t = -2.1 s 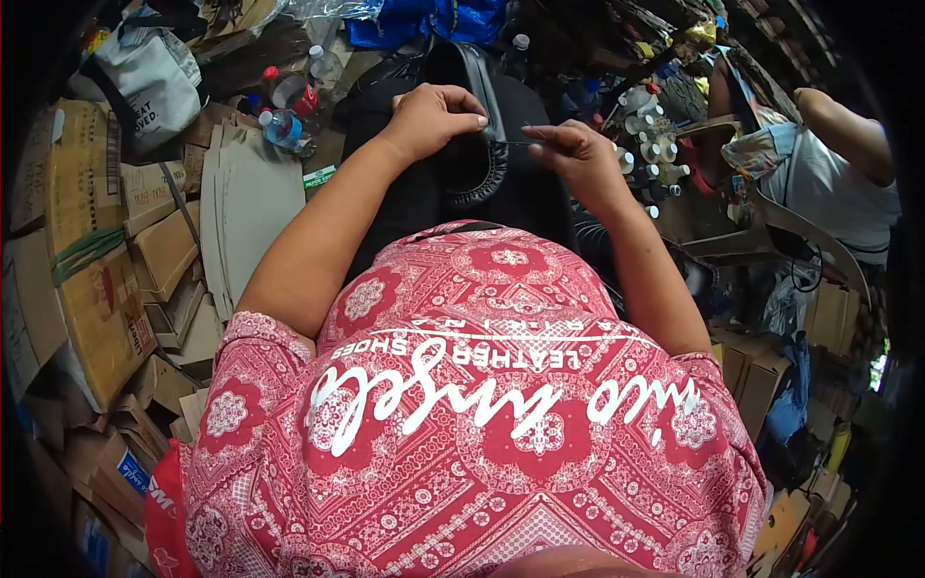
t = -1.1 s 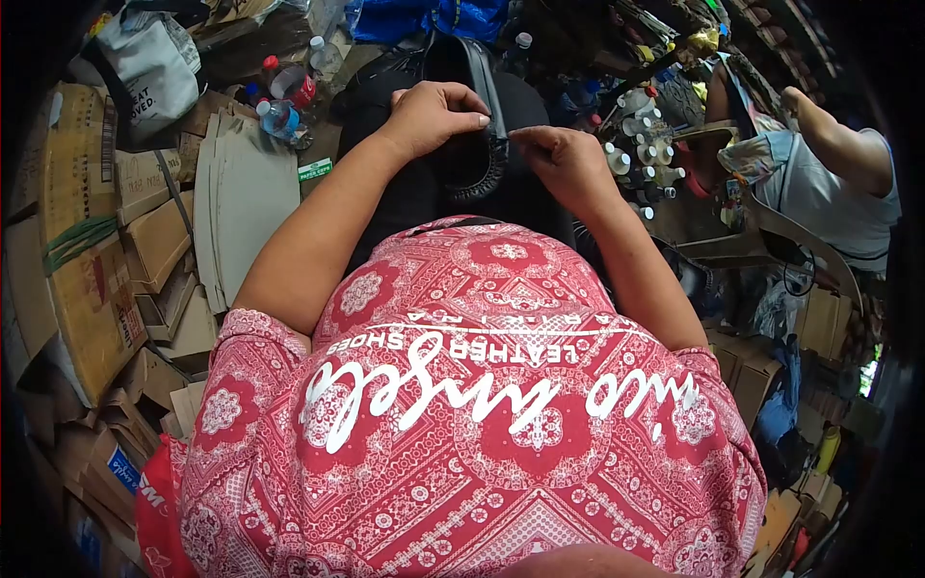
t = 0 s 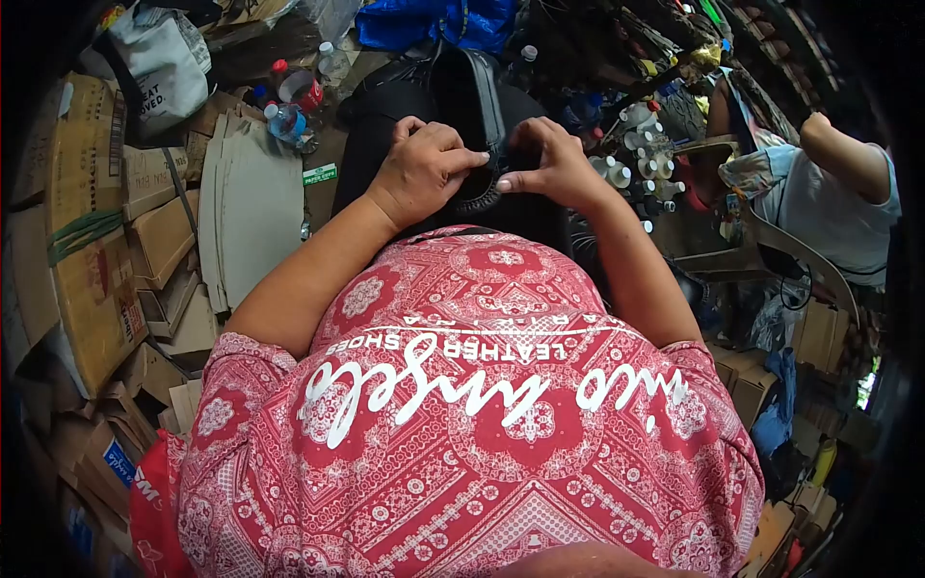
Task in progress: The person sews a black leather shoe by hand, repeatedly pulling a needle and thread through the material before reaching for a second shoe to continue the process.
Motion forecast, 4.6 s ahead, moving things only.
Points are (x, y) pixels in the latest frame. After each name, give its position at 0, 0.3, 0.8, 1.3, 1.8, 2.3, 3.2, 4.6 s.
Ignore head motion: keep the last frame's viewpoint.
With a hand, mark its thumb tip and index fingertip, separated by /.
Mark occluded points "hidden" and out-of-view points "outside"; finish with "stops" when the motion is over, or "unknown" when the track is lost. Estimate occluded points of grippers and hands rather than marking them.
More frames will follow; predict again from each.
black leather shoe: (471, 130) (471, 125) (470, 127) (480, 129) (479, 128) (493, 128) (491, 124) (526, 128)
sewing needle with thread: hidden hidden hidden (519, 147) (513, 150) (517, 154) (524, 161) (537, 168)
left hand: (464, 170)/(481, 160) (466, 169)/(480, 160) (468, 170)/(477, 148) (478, 168)/(485, 145) (475, 167)/(483, 147) (518, 134)/(530, 124) (503, 170)/(507, 160) (503, 179)/(516, 174)
right hand: (500, 186)/(518, 144) (492, 152)/(501, 144) (596, 80)/(581, 75) (547, 159)/(537, 145) (532, 164)/(521, 154) (556, 152)/(544, 141) (549, 166)/(534, 157) (551, 175)/(541, 168)

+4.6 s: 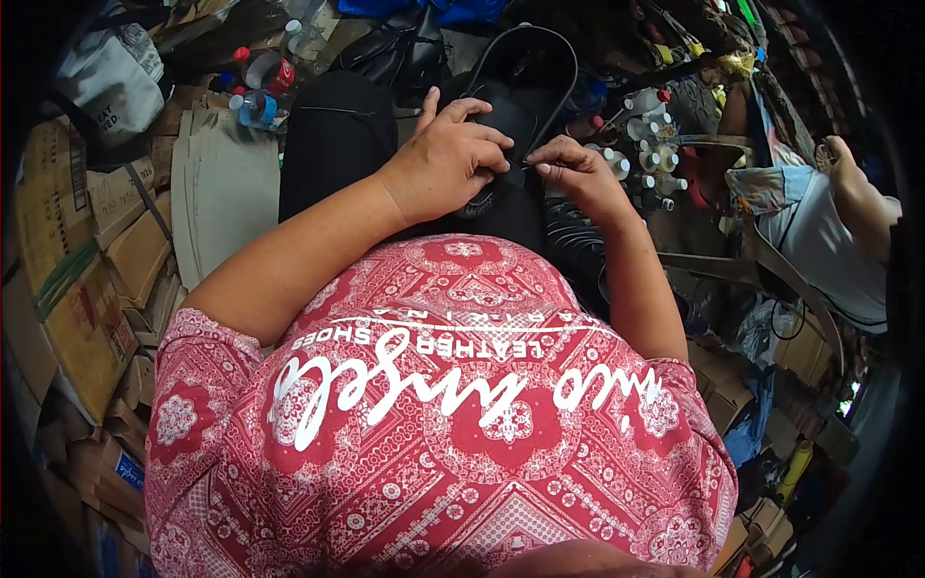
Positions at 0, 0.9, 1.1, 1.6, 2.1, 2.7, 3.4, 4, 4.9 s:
black leather shoe: (513, 118) (511, 116) (506, 118) (496, 121) (475, 112) (452, 106) stops
left hand: (483, 176)/(498, 172) (484, 172)/(497, 164) (496, 149)/(498, 139) (501, 137)/(501, 125) (482, 132)/(484, 124) (351, 119)/(348, 117) (202, 80)/(216, 61) (411, 130)/(420, 123) (428, 131)/(444, 120)
right hand: (538, 170)/(527, 162) (531, 169)/(526, 159) (531, 164)/(525, 155) (529, 161)/(521, 158) (508, 152)/(511, 142) (502, 136)/(492, 128) (496, 124)/(485, 114) (502, 120)/(489, 115) (505, 129)/(485, 115)

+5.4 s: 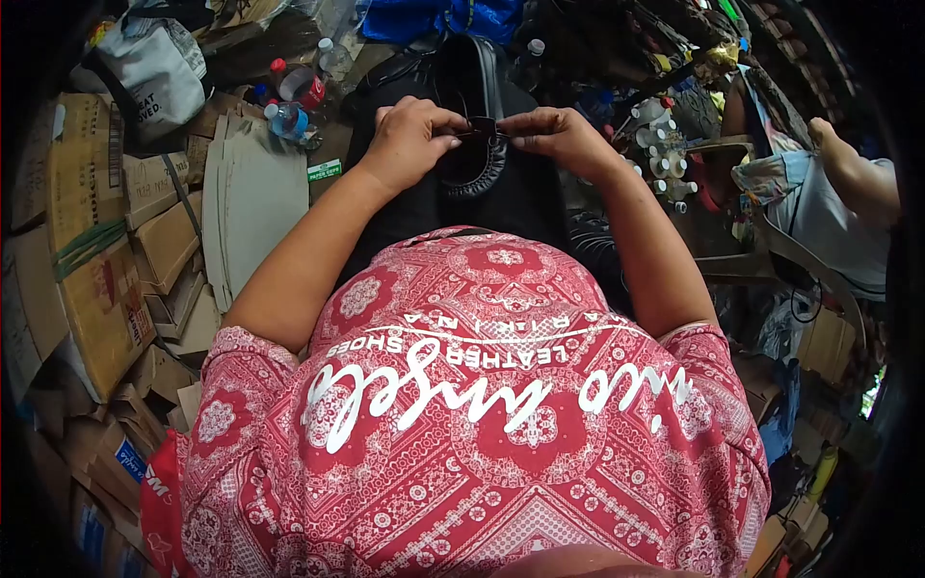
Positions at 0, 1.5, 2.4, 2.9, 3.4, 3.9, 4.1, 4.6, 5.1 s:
sewing needle with thread: hidden (418, 153) hidden hidden hidden hidden hidden hidden (478, 127)
left hand: (452, 139)/(461, 128) (399, 157)/(404, 156) (458, 114)/(458, 78) (486, 127)/(457, 121) (384, 122)/(376, 119) (331, 172)/(313, 178) (337, 161)/(313, 166) (415, 125)/(428, 91) (470, 136)/(482, 125)
right hand: (515, 144)/(499, 128) (565, 140)/(558, 134) (507, 95)/(529, 96) (487, 113)/(518, 98) (483, 131)/(476, 105) (538, 123)/(532, 99) (587, 132)/(600, 129) (585, 132)/(564, 102) (521, 127)/(511, 119)

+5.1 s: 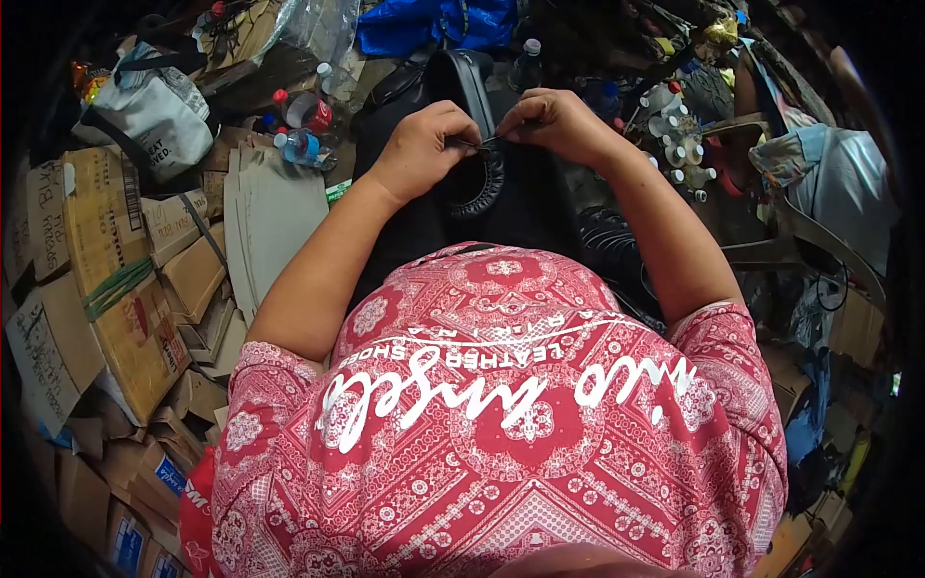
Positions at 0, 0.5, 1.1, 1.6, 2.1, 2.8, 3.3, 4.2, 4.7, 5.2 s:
sewing needle with thread: (490, 139) (494, 144) hidden hidden hidden (498, 132) (594, 82) (551, 114) (523, 135) (506, 150)
sewing needle with thread: (470, 144) (477, 148) (474, 155) (477, 152) hidden hidden hidden hidden hidden (473, 122)
left hand: (463, 154)/(473, 142) (462, 151)/(474, 142) (451, 164)/(461, 151) (454, 166)/(465, 149) (455, 163)/(461, 149) (453, 160)/(446, 157) (351, 207)/(350, 205) (367, 171)/(368, 150) (475, 154)/(477, 148) (485, 163)/(480, 161)
right hand: (515, 138)/(503, 131) (509, 139)/(499, 134) (512, 142)/(496, 141) (515, 142)/(494, 139) (506, 157)/(491, 139) (508, 124)/(501, 127) (622, 68)/(613, 72) (602, 152)/(600, 144) (545, 143)/(534, 130) (530, 153)/(519, 146)

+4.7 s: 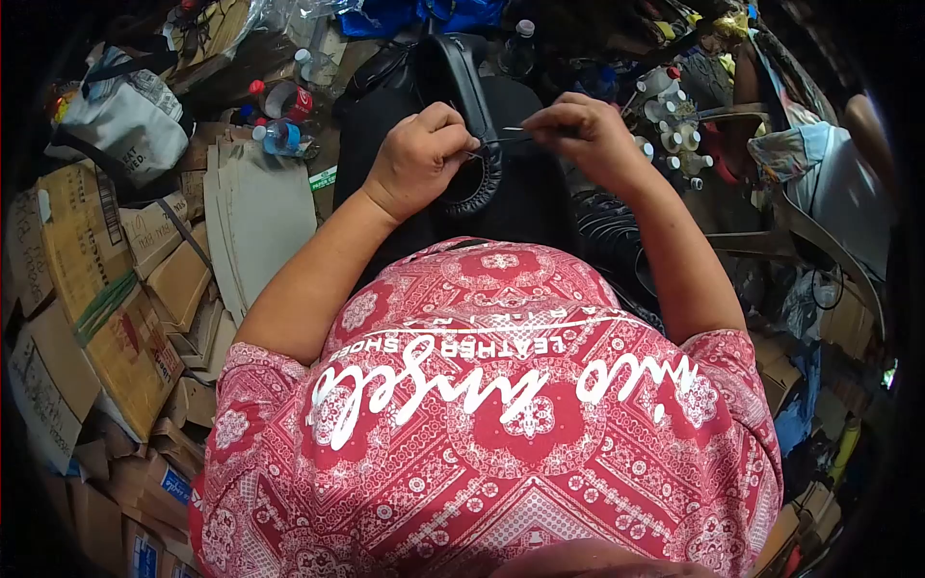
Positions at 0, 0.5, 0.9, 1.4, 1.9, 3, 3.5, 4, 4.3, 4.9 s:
black leather shoe: (460, 121) (467, 123) (463, 132) (472, 135) (466, 139) (417, 129) (452, 134) (449, 142) stops
sewing needle with thread: (516, 129) (497, 144) hidden hidden hidden hidden (602, 147) (577, 138) (566, 135) (551, 130)
sewing needle with thread: hidden (462, 115) (450, 126) hidden hidden hidden hidden (330, 174) (350, 142) hidden
left hand: (463, 149)/(466, 144) (474, 160)/(469, 158) (456, 154)/(453, 101) (497, 147)/(506, 126) (495, 148)/(504, 133) (439, 180)/(422, 70) (465, 154)/(462, 140) (344, 203)/(343, 200) (291, 149)/(300, 137) (417, 156)/(418, 128)
right hand: (539, 137)/(528, 123) (524, 148)/(512, 140) (518, 143)/(502, 139) (538, 149)/(528, 143) (525, 156)/(521, 152) (458, 170)/(445, 129) (704, 110)/(666, 123) (681, 105)/(674, 110) (655, 104)/(646, 107) (566, 141)/(556, 127)

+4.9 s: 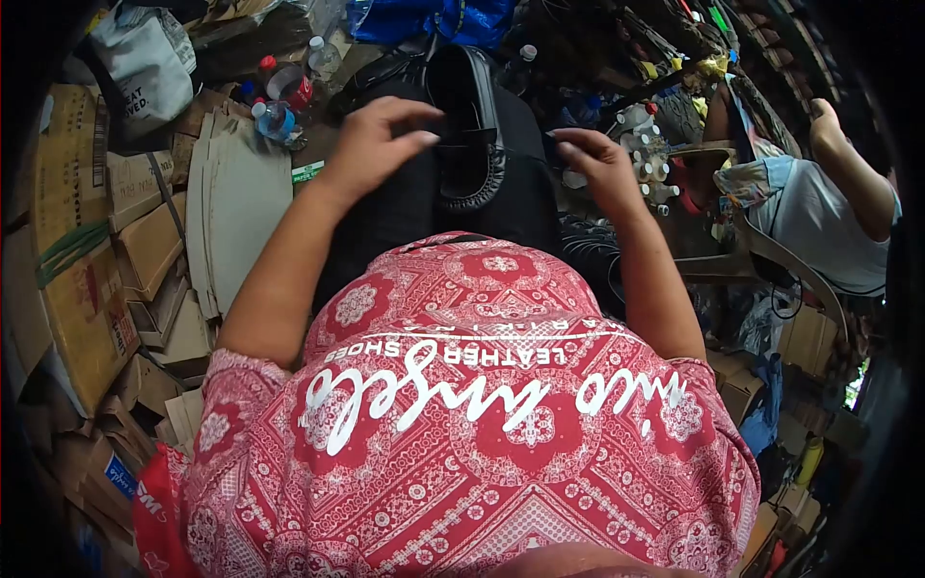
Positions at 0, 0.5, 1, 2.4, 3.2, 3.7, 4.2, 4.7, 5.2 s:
black leather shoe: (467, 127) (470, 125) (470, 123) (481, 131) (489, 127) (488, 123) (473, 131) (481, 128) (533, 130)
sewing needle with thread: (549, 136) (502, 149) (498, 153) hidden (513, 150) hidden hidden hidden hidden
left hand: (430, 138)/(436, 112) (478, 149)/(487, 128) (479, 151)/(485, 135) (475, 157)/(476, 127) (474, 161)/(485, 153) (489, 147)/(510, 136) (493, 141)/(506, 135) (498, 151)/(500, 139) (529, 183)/(530, 177)
right hand: (561, 146)/(553, 134) (516, 156)/(513, 144) (500, 189)/(516, 174) (570, 184)/(561, 173) (538, 159)/(527, 148) (537, 155)/(528, 145) (529, 151)/(521, 147) (544, 156)/(528, 147) (583, 177)/(560, 164)

